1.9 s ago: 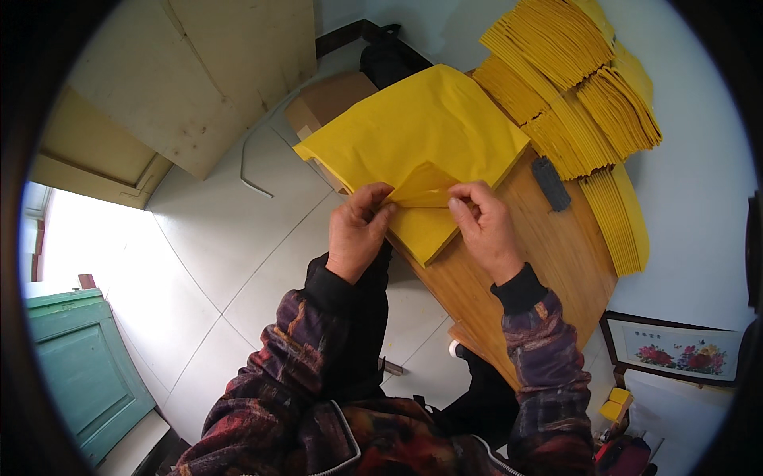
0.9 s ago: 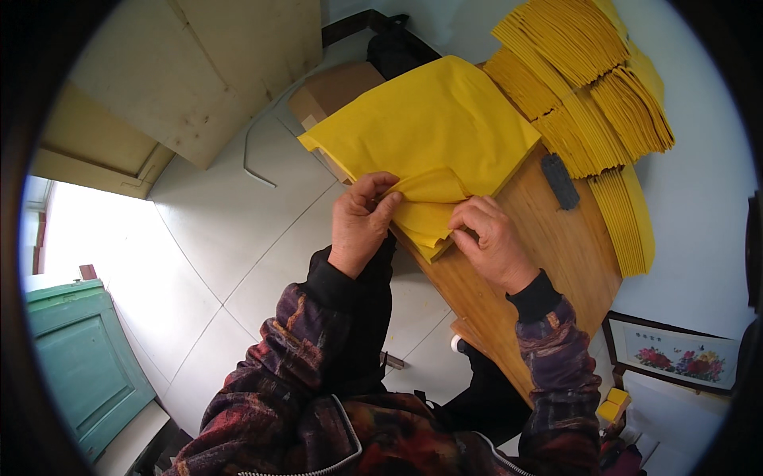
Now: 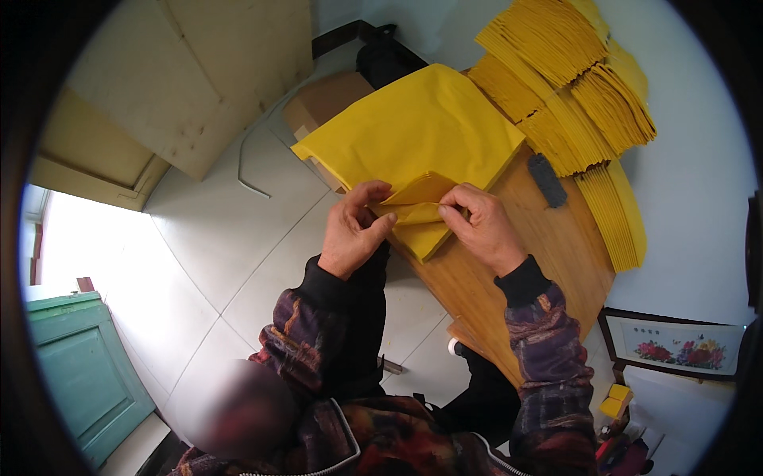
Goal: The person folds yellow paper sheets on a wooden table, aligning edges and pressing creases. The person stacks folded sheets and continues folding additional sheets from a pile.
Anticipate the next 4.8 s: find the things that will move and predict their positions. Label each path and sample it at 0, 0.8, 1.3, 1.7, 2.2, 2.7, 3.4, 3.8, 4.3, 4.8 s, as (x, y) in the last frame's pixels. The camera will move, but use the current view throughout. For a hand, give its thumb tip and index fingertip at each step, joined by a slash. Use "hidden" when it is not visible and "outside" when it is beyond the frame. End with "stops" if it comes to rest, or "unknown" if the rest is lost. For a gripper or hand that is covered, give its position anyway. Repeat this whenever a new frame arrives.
left hand: (390, 214)/(388, 193) (391, 206)/(389, 191) (391, 206)/(389, 191) (391, 207)/(389, 191) (391, 206)/(389, 190) (394, 210)/(388, 192) (387, 214)/(387, 193) (383, 217)/(386, 198) (395, 210)/(396, 201) (400, 192)/(394, 184)
right hand: (444, 208)/(448, 209) (449, 253)/(443, 239) (443, 242)/(440, 234) (442, 236)/(442, 231) (443, 231)/(448, 226) (443, 227)/(449, 223) (462, 222)/(464, 211) (540, 199)/(550, 185) (545, 194)/(551, 188) (446, 245)/(436, 225)

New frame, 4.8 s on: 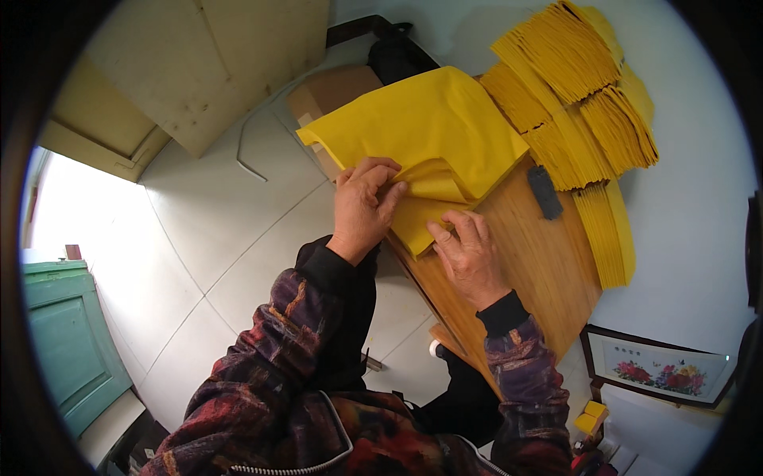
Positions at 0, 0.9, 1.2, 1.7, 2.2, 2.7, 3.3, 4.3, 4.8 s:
left hand: (401, 187)/(396, 179) (400, 194)/(395, 186) stops
right hand: (441, 245)/(433, 224) (447, 232)/(448, 224) (445, 233)/(449, 224) (445, 210)/(451, 210) (453, 228)/(454, 215) (442, 236)/(440, 228) (444, 230)/(448, 225) (442, 243)/(435, 226) (444, 234)/(445, 228)

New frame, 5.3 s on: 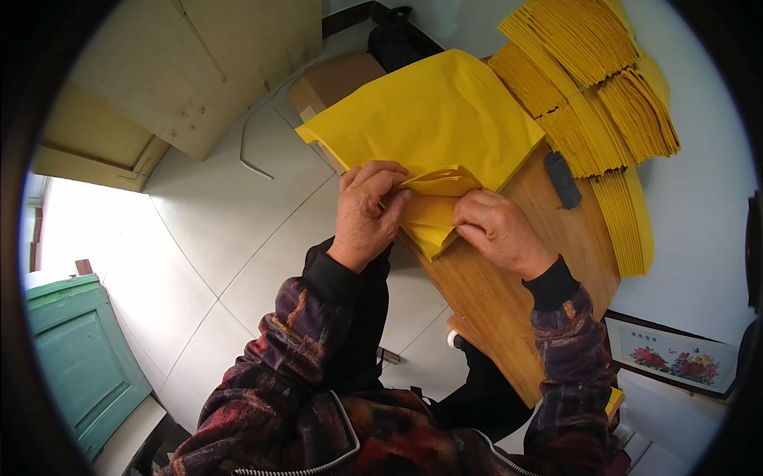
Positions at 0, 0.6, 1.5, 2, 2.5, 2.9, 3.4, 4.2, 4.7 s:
right hand: (459, 229)/(463, 223) (466, 209)/(469, 204) (457, 231)/(454, 225) (456, 231)/(460, 227) (460, 229)/(460, 226) (470, 200)/(473, 198) (467, 236)/(466, 226) (541, 208)/(546, 195) (453, 237)/(445, 225)

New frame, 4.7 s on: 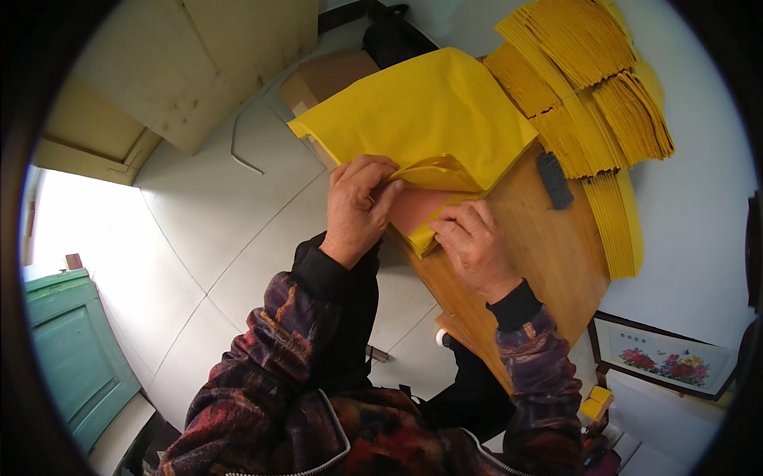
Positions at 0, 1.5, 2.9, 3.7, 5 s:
batch of flat yellow paper sheets: (421, 113) (424, 112) (422, 112) (422, 112) (434, 120)
right hand: (444, 234)/(436, 222) (454, 185)/(456, 183) (447, 231)/(449, 226) (460, 210)/(462, 208) (551, 192)/(554, 186)

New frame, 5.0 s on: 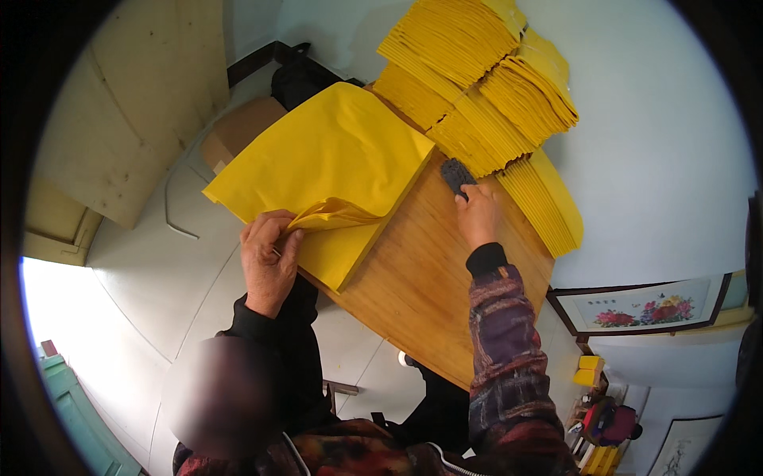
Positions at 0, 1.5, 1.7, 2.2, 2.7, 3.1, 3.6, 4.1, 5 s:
batch of flat yellow paper sheets: (325, 161) (312, 157) stops
left hand: (298, 233)/(294, 224) (306, 233)/(301, 223) (306, 234)/(301, 223) (312, 245)/(300, 230) (307, 235)/(301, 228) (308, 236)/(302, 225) unknown
right hand: (465, 195)/(467, 188) (366, 254)/(363, 249) (361, 255)/(365, 248) (357, 238)/(369, 238) (367, 263)/(362, 247) (361, 265)/(356, 260) (359, 260)/(362, 253) stops

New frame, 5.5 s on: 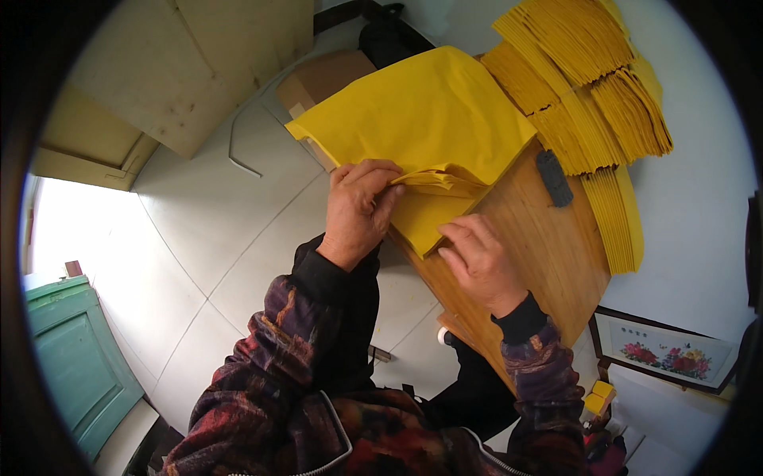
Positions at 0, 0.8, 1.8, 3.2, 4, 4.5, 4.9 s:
batch of flat yellow paper sheets: (418, 114) (418, 115) (416, 117) (432, 119) (453, 153) (526, 265) (532, 284)
left hand: (397, 190)/(398, 179) (397, 193)/(398, 183) (398, 197)/(398, 187) (389, 200)/(391, 190) (440, 256)/(462, 248) (475, 360)/(491, 354) (469, 310)/(493, 286)
right hand: (451, 243)/(452, 233) (449, 233)/(448, 227) (454, 227)/(455, 221) (460, 193)/(460, 176) (513, 234)/(522, 227) (523, 334)/(529, 331) (535, 339)/(537, 336)

